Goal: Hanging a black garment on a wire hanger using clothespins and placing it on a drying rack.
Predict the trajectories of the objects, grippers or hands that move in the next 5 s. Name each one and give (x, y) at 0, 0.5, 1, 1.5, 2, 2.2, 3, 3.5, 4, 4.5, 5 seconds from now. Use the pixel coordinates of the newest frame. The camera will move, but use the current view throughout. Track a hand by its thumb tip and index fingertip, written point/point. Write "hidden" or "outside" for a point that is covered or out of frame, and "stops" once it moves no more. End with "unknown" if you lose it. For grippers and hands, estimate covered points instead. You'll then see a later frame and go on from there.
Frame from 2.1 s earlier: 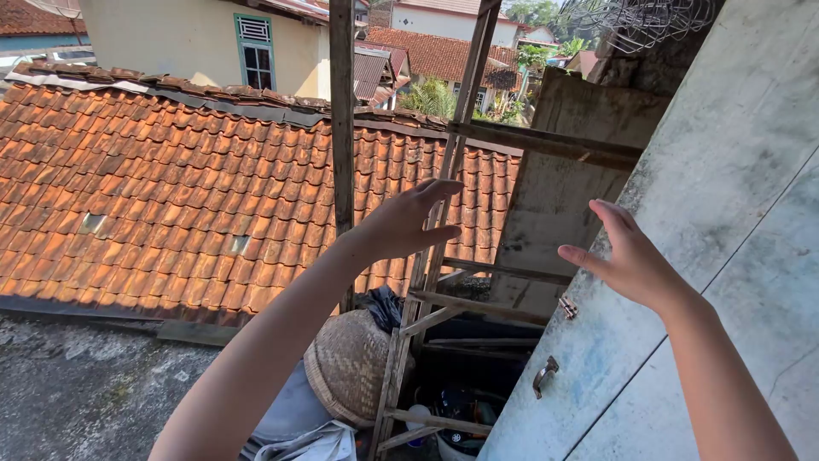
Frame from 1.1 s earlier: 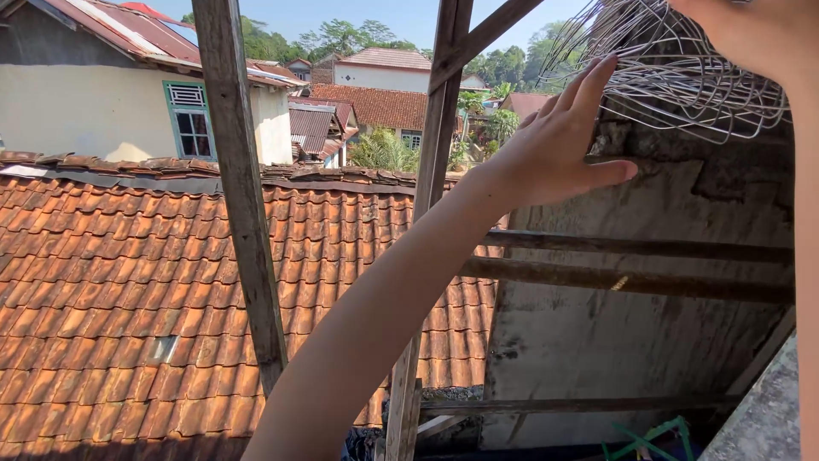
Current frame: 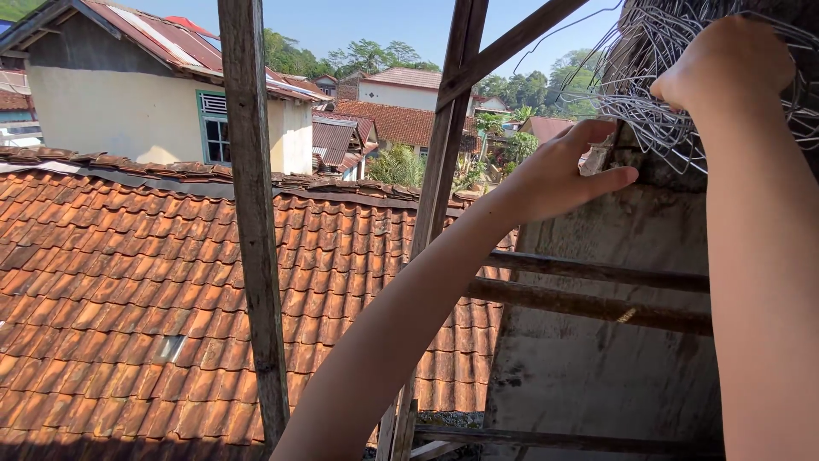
bundle of wire hangers: (678, 83) (682, 91) (686, 103) (677, 112) (673, 111) (671, 116) (675, 101) (686, 106) (679, 102) (687, 97) (681, 88)
left hand: (634, 177)/(609, 120) (636, 136)/(586, 123) (623, 134)/(582, 129) (587, 99)/(615, 125) (630, 90)/(631, 113) (633, 99)/(636, 118) (628, 94)/(645, 105) (612, 89)/(614, 110) (491, 88)/(526, 43) stops
right hand: (669, 87)/(727, 66) (711, 54)/(724, 66) (724, 60)/(741, 68) (693, 83)/(705, 89) (656, 92)/(676, 87) (652, 89)/(660, 90) (671, 77)/(680, 87) (685, 81)/(695, 92) (692, 85)/(704, 98) (687, 102)/(687, 119) (699, 85)/(699, 104)

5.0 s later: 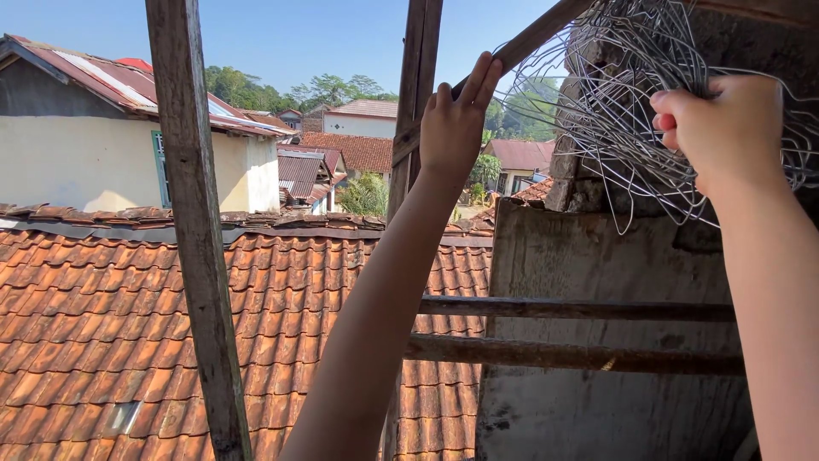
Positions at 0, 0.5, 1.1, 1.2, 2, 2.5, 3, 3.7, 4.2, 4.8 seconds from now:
bundle of wire hangers: (646, 96) (643, 126) (650, 115) (657, 118) (656, 118) (655, 122) (654, 120) (653, 126) (666, 132) (677, 136)
single wire hanger: hidden hidden hidden hidden (549, 266) (549, 266) (548, 243) (548, 231) (545, 237) (561, 234)
left hand: (457, 105)/(496, 59) (459, 112)/(494, 68) (523, 128)/(544, 158) (500, 124)/(558, 154) (592, 138)/(599, 150) (526, 174)/(538, 181) (608, 294)/(569, 288) (566, 280)/(553, 260) (560, 262)/(553, 258) (568, 247)/(562, 263)
right hand: (661, 99)/(662, 117) (626, 154)/(628, 177) (613, 162)/(617, 170) (618, 161)/(622, 169) (611, 165)/(612, 170) (615, 160)/(620, 166) (609, 158)/(611, 165) (606, 154)/(608, 162) (634, 158)/(639, 171) (657, 161)/(665, 176)

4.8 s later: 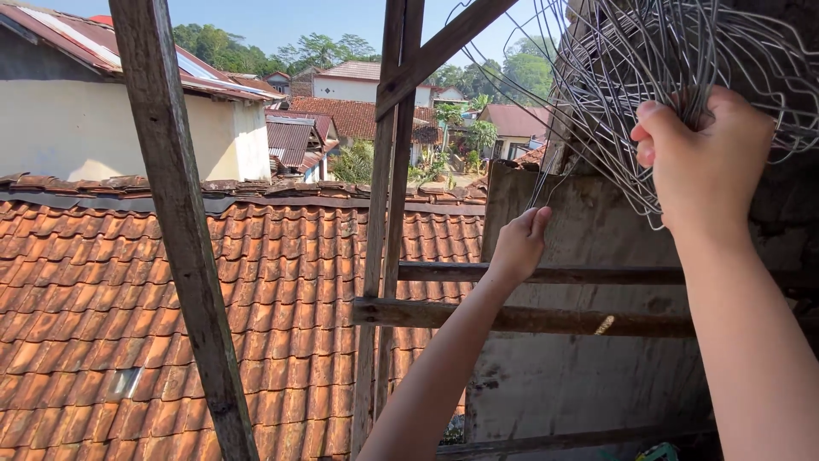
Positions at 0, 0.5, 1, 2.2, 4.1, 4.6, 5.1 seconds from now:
bundle of wire hangers: (665, 77) (627, 74) (654, 139) (719, 209) hidden outside outside
single wire hanger: (540, 192) (528, 196) (527, 198) (576, 285) hidden hidden hidden
left hand: (549, 208)/(543, 225) (543, 206)/(537, 227) (549, 207)/(544, 218) (570, 270)/(555, 275) outside outside unknown
right hand: (644, 107)/(651, 123) (584, 156)/(594, 145) (639, 210)/(644, 216) (772, 310)/(768, 349) unknown

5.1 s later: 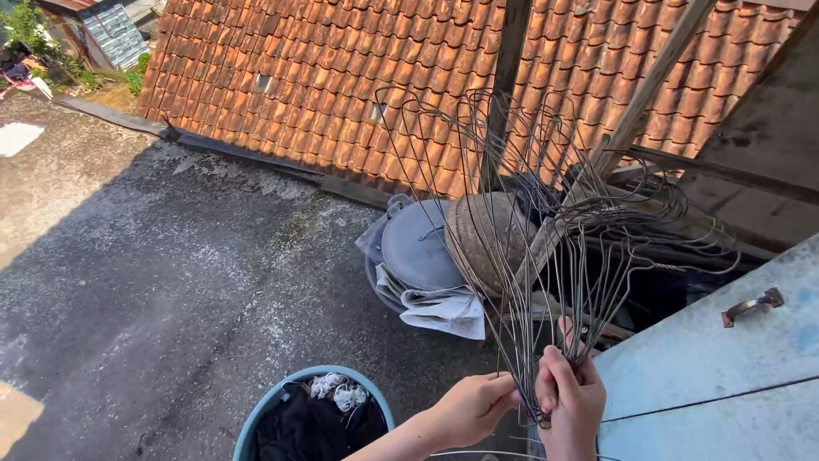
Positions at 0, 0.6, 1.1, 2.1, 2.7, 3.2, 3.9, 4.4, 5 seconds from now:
bundle of wire hangers: (557, 256) (587, 274) (574, 265) (512, 287) (500, 298) (507, 309) (500, 278) (550, 181) (578, 123)
single wire hanger: (480, 451) (438, 407) (368, 346) hidden hidden hidden hidden hidden hidden
left hand: (520, 400)/(508, 401) (444, 377)/(441, 354) (378, 348)/(377, 339) (444, 248)/(457, 239) (475, 224)/(498, 235) (522, 243)/(512, 256) (504, 195)/(508, 219) (555, 62)/(552, 98) (593, 42)/(580, 58)
right hand: (554, 349)/(561, 323) (573, 352)/(571, 355) (585, 347)/(585, 353) (554, 355)/(562, 349) (542, 366)/(552, 354) (538, 371)/(549, 357) (524, 346)/(541, 323) (744, 158)/(745, 147) outside

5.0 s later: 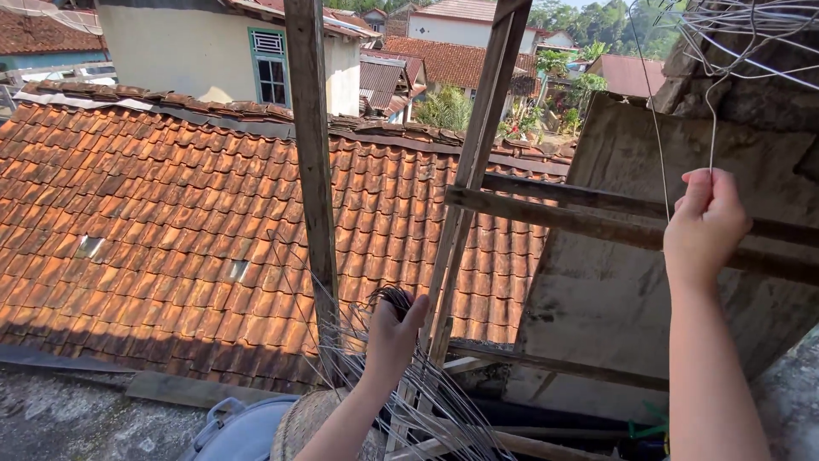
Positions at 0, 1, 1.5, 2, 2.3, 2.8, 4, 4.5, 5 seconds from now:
bundle of wire hangers: (429, 391) (406, 383) (410, 395) (376, 403) (371, 414) (370, 361) (345, 344) (331, 381) outside
single wire hanger: (685, 122) (622, 137) (485, 275) (396, 369) (371, 402) hidden hidden hidden hidden
left hand: (424, 302)/(417, 314) (422, 297)/(422, 313) (413, 284)/(415, 310) (377, 291)/(383, 313) (355, 302)/(376, 312) (352, 257)/(362, 282) (352, 262)/(339, 260) (275, 271)/(272, 268) outside
right hand: (696, 175)/(682, 191) (657, 200)/(653, 188) (550, 382)/(553, 354) (461, 452)/(447, 428) (420, 442)/(417, 420) (487, 323)/(494, 293) unknown

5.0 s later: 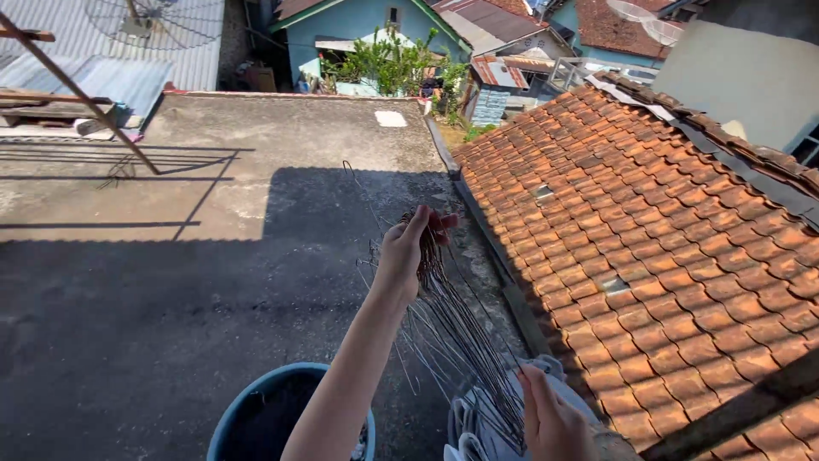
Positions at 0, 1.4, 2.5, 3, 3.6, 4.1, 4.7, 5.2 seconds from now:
bundle of wire hangers: (458, 327) outside outside outside outside outside outside outside
left hand: (422, 208)/(441, 219) outside outside outside outside outside outside outside
right hand: (526, 385)/(527, 371) outside outside outside outside outside outside outside

